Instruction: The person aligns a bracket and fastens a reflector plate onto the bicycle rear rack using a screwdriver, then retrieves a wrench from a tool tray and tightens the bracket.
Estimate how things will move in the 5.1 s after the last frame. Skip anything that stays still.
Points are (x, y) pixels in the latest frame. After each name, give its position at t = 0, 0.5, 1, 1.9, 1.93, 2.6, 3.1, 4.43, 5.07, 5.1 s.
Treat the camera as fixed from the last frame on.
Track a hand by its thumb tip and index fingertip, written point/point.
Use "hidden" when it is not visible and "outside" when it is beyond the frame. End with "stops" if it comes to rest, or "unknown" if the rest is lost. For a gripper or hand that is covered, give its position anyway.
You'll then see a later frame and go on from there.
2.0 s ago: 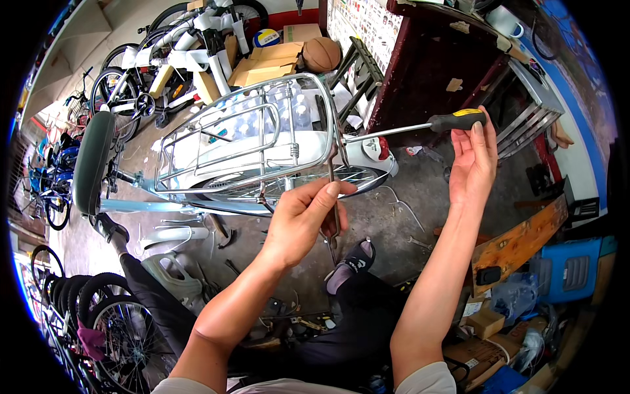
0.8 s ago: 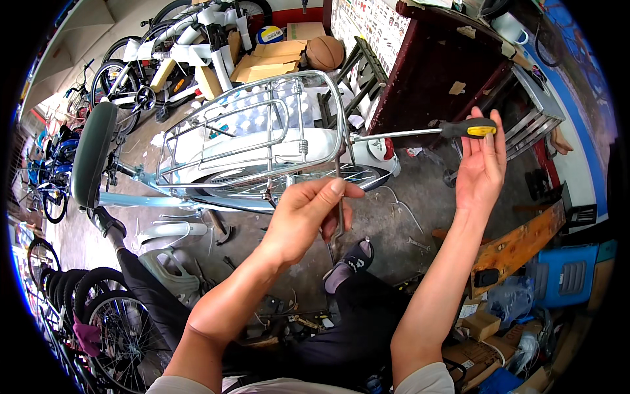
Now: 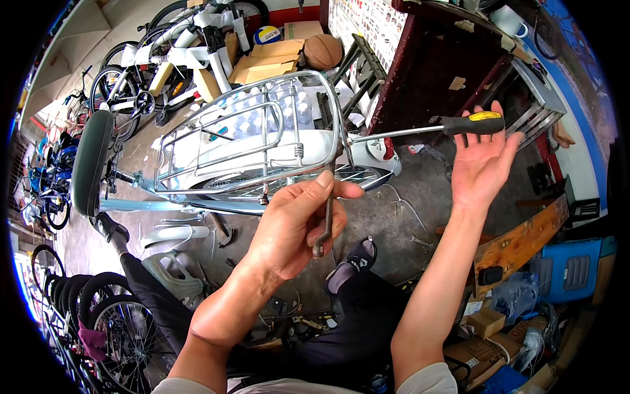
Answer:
metal offset wrench: (330, 202) (346, 201) (348, 202) (340, 204) (340, 204) (340, 200) (344, 171) (338, 173) (338, 198) (338, 198)
left hand: (324, 171)/(356, 197) (342, 185)/(366, 198) (346, 186)/(365, 200) (336, 178)/(358, 202) (337, 178)/(358, 203) (340, 186)/(355, 203) (349, 179)/(350, 176) (342, 182)/(350, 187) (342, 200)/(344, 189) (342, 201)/(343, 189)
right hand: (507, 129)/(493, 101) (498, 121)/(488, 104) (496, 125)/(491, 106) (495, 124)/(494, 104) stops

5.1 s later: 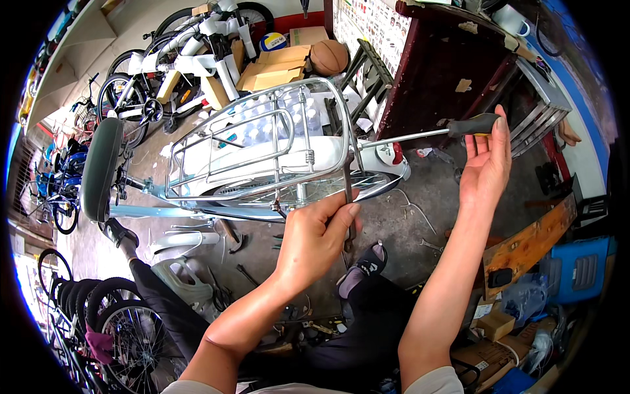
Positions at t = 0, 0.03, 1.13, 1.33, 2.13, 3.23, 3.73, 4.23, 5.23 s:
metal offset wrench: (348, 204) (349, 204) (347, 207) (347, 207) (356, 181) (355, 182) (351, 214) (359, 193) (356, 199)
left hand: (353, 206)/(355, 195) (353, 207)/(354, 194) (351, 204)/(361, 200) (350, 203)/(360, 200) (361, 190)/(364, 188) (357, 186)/(366, 185) (351, 199)/(367, 213) (365, 199)/(372, 205) (360, 204)/(373, 211)

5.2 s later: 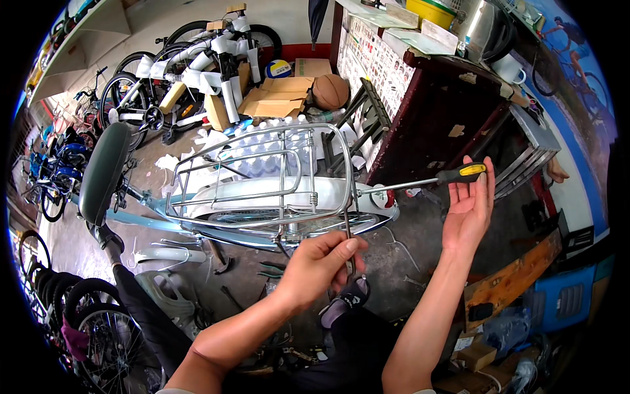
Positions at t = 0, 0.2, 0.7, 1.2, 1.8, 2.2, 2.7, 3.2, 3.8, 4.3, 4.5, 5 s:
metal offset wrench: (348, 236) (347, 215) (349, 244) (349, 237) (346, 243) (348, 249) (344, 245) (343, 222) (342, 240) (350, 224) (338, 237) (342, 248)
left hand: (353, 241)/(363, 249) (351, 223)/(356, 222) (349, 238)/(363, 253) (353, 240)/(360, 248) (348, 242)/(358, 254) (343, 229)/(362, 251) (336, 225)/(362, 248) (346, 229)/(354, 231) (340, 225)/(358, 250) (352, 229)/(361, 233) (339, 232)/(352, 244) (340, 225)/(360, 249)

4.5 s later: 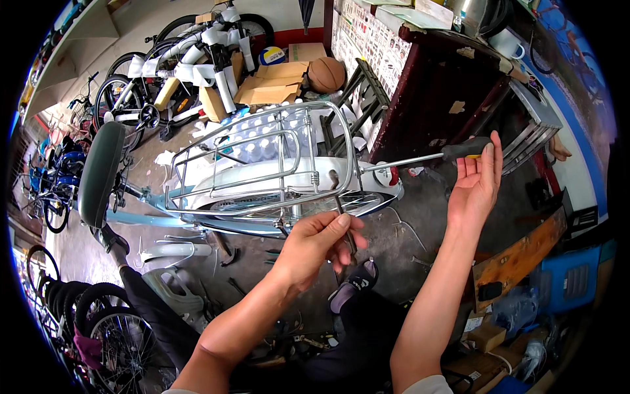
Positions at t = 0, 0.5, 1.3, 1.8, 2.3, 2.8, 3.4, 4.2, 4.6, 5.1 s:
metal offset wrench: (344, 219) (348, 229) (352, 226) (352, 223) (353, 213) (351, 216) (350, 226) (343, 219) (347, 225) (354, 203)
left hand: (343, 214)/(358, 226) (344, 206)/(366, 230) (353, 214)/(368, 233) (355, 218)/(369, 234) (360, 216)/(368, 225) (358, 216)/(366, 227) (346, 203)/(366, 232) (341, 213)/(354, 222) (345, 206)/(365, 231) (359, 208)/(364, 208)

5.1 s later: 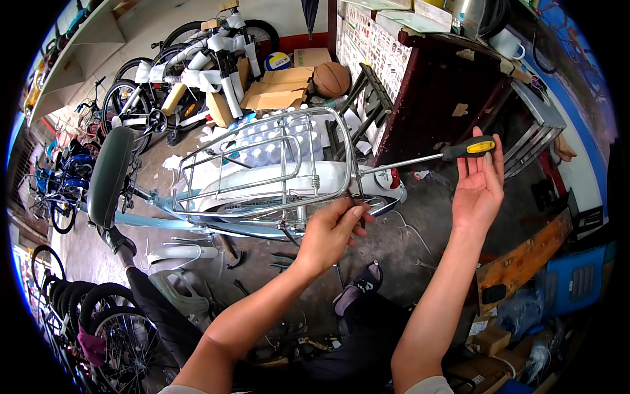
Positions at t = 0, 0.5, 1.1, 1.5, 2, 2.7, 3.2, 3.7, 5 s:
metal offset wrench: (354, 205) (342, 225) (348, 206) (344, 225) (339, 209) (351, 226) (345, 222) (351, 215) (340, 225)
left hand: (359, 210)/(365, 210) (340, 209)/(357, 231) (352, 207)/(361, 213) (341, 207)/(362, 232) (343, 210)/(354, 219) (352, 218)/(365, 236) (346, 213)/(357, 227) (357, 217)/(361, 223) (343, 222)/(354, 235)
right hand: (492, 153)/(495, 134) (489, 155)/(492, 136) (490, 153)/(492, 137) (490, 153)/(491, 136) (491, 151)/(491, 135) (492, 150)/(493, 134) (493, 152)/(494, 134) (491, 150)/(492, 134) (504, 147)/(507, 129)

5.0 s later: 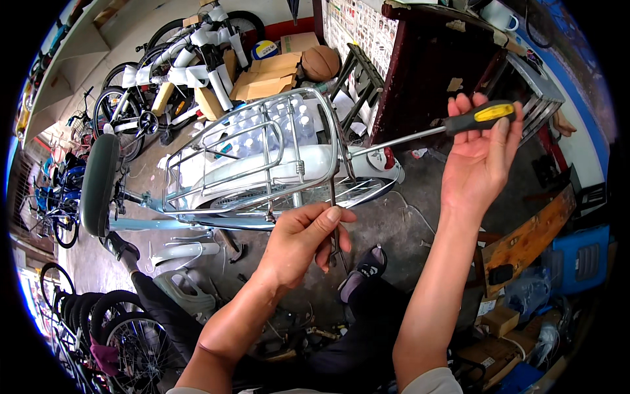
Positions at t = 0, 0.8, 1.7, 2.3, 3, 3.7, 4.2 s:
black and yellow screwdriver: (438, 130) (430, 137) (430, 135) (428, 141) (428, 140) (438, 139) (440, 138)
metal offset wrench: (334, 212) (337, 212) (338, 207) (340, 211) (348, 211) (347, 219) (341, 196)
left hand: (336, 208)/(350, 222) (338, 204)/(355, 219) (340, 200)/(356, 224) (341, 209)/(354, 222) (352, 207)/(359, 218) (345, 203)/(364, 223) (345, 204)/(358, 210)
right hand: (505, 121)/(507, 101) (490, 126)/(490, 110) (491, 124)/(491, 109) (490, 131)/(490, 115) (490, 129)/(492, 114) (494, 129)/(495, 113) (497, 128)/(498, 112)

